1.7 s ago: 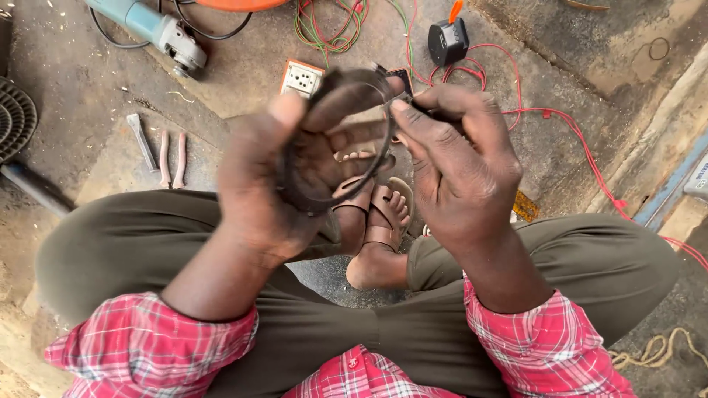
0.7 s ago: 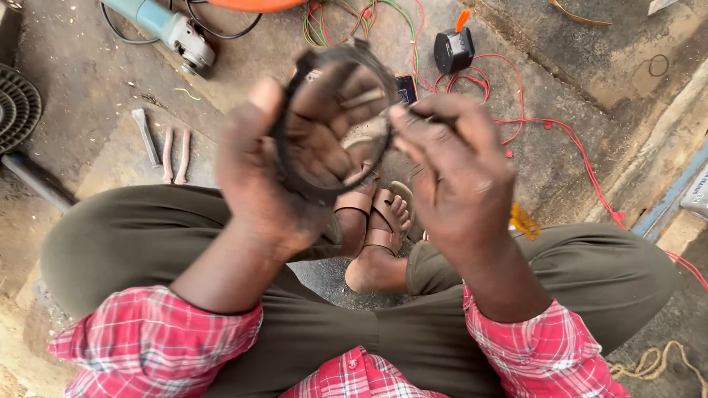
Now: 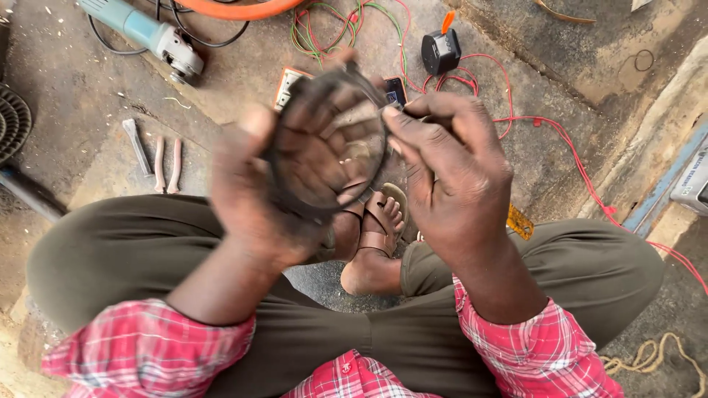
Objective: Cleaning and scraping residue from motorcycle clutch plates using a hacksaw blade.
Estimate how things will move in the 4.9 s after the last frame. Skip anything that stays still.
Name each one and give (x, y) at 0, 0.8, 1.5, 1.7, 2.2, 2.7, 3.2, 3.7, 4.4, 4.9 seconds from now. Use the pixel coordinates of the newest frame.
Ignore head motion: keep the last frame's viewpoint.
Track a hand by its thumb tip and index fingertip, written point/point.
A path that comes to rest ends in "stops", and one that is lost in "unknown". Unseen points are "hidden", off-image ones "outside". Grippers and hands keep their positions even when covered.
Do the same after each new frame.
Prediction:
black clutch plate ring: (329, 142) (331, 146) (360, 163) (357, 171) (350, 167) (360, 176) (375, 179) (369, 187) (389, 180) (389, 181)
yellow and black hacksaw blade: (465, 171) (481, 170) (425, 130) (415, 134) (484, 144) (511, 145) (540, 158) (545, 158) (522, 163) (493, 187)
left hand: (248, 100)/(350, 61) (252, 121)/(347, 69) (315, 123)/(384, 105) (326, 125)/(396, 105) (319, 126)/(370, 120) (342, 147)/(378, 114) (351, 155)/(391, 132) (357, 147)/(387, 136) (370, 138)/(406, 112) (378, 155)/(393, 106)
right hand: (394, 133)/(391, 109) (410, 137)/(403, 120) (409, 153)/(405, 137) (401, 162)/(397, 141) (417, 150)/(396, 140) (420, 164)/(415, 149) (421, 175)/(430, 147) (423, 160)/(434, 140) (410, 154)/(426, 130) (403, 154)/(413, 130)

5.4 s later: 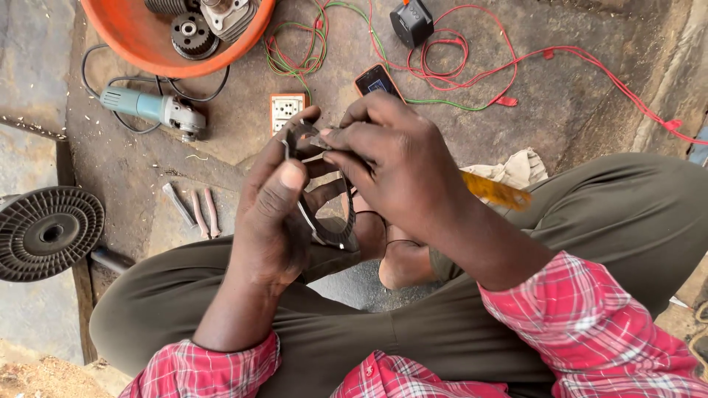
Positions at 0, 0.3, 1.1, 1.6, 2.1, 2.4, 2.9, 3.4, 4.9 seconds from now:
black clutch plate ring: (319, 185) (327, 183) (332, 184) (333, 184) (333, 184) (321, 179) (318, 186) (312, 186) (299, 168)
yellow and black hacksaw blade: (426, 170) (437, 175) (464, 179) (461, 188) (463, 192) (435, 167) (431, 150) (403, 137) (430, 137)
left hand: (290, 169)/(312, 112) (304, 171)/(319, 111) (340, 185)/(320, 109) (345, 182)/(320, 112) (349, 184)/(321, 112) (304, 169)/(313, 103) (262, 153)/(324, 113) (246, 149)/(335, 105) (225, 154)/(320, 112)
right hand: (332, 159)/(323, 135) (329, 160)/(326, 141) (346, 170)/(340, 155) (348, 181)/(346, 171) (350, 182)/(353, 171) (335, 154)/(328, 131) (332, 154)/(322, 131) (337, 150)/(338, 107) (333, 137)/(326, 113)

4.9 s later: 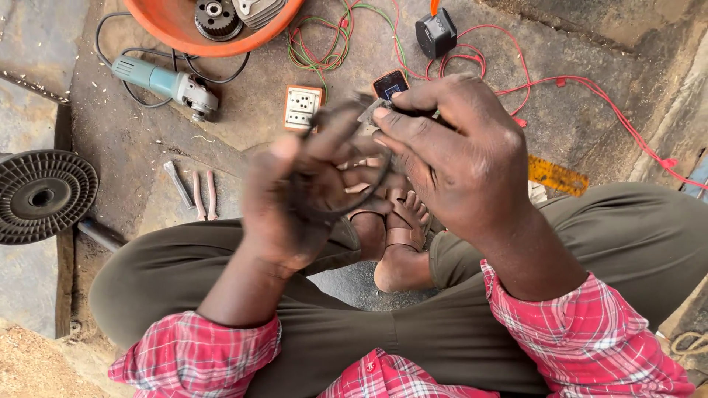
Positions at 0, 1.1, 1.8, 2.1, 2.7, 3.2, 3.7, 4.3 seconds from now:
black clutch plate ring: (341, 161) (360, 177) (359, 175) (361, 178) (359, 181) (357, 183) (361, 182) (340, 141)
yellow and black hacksaw blade: (476, 149) (517, 100) (506, 108) (514, 101) (495, 108) (476, 121) (463, 130) (460, 94)
left hand: (280, 136)/(364, 111) (317, 130)/(402, 147) (316, 128)/(398, 164) (316, 131)/(398, 148) (310, 127)/(404, 134) (312, 129)/(399, 152) (313, 128)/(388, 138) (245, 96)/(375, 98)
right hand: (380, 136)/(382, 112) (403, 138)/(386, 128) (384, 158)/(364, 141) (397, 146)/(372, 128) (385, 145)/(368, 128) (367, 166)/(343, 144) (359, 184)/(333, 166) (409, 91)/(419, 75)

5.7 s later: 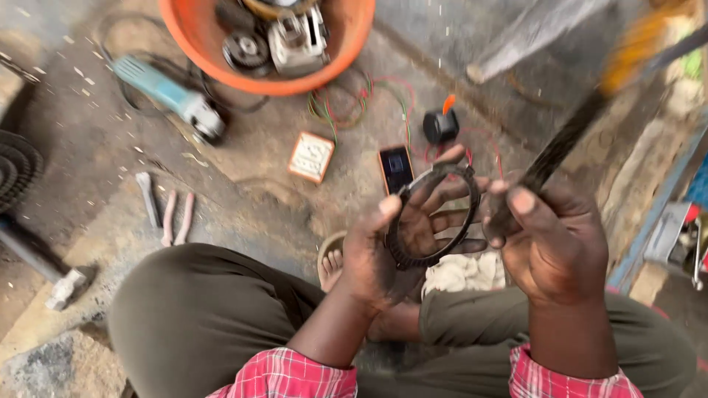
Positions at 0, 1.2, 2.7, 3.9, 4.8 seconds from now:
black clutch plate ring: (434, 216) (449, 229) (443, 231) (430, 230) (429, 232)
yellow and black hacksaw blade: (589, 111) (610, 146) (598, 150) (591, 122) (596, 143)
left hand: (387, 199)/(461, 151) (421, 195)/(473, 188) (411, 186)/(471, 177) (404, 189)/(449, 176) (405, 186)/(457, 165)
right hand: (526, 200)/(500, 192) (481, 191)/(488, 174) (450, 203)/(456, 189) (448, 197)/(446, 182) (443, 199)/(447, 182)

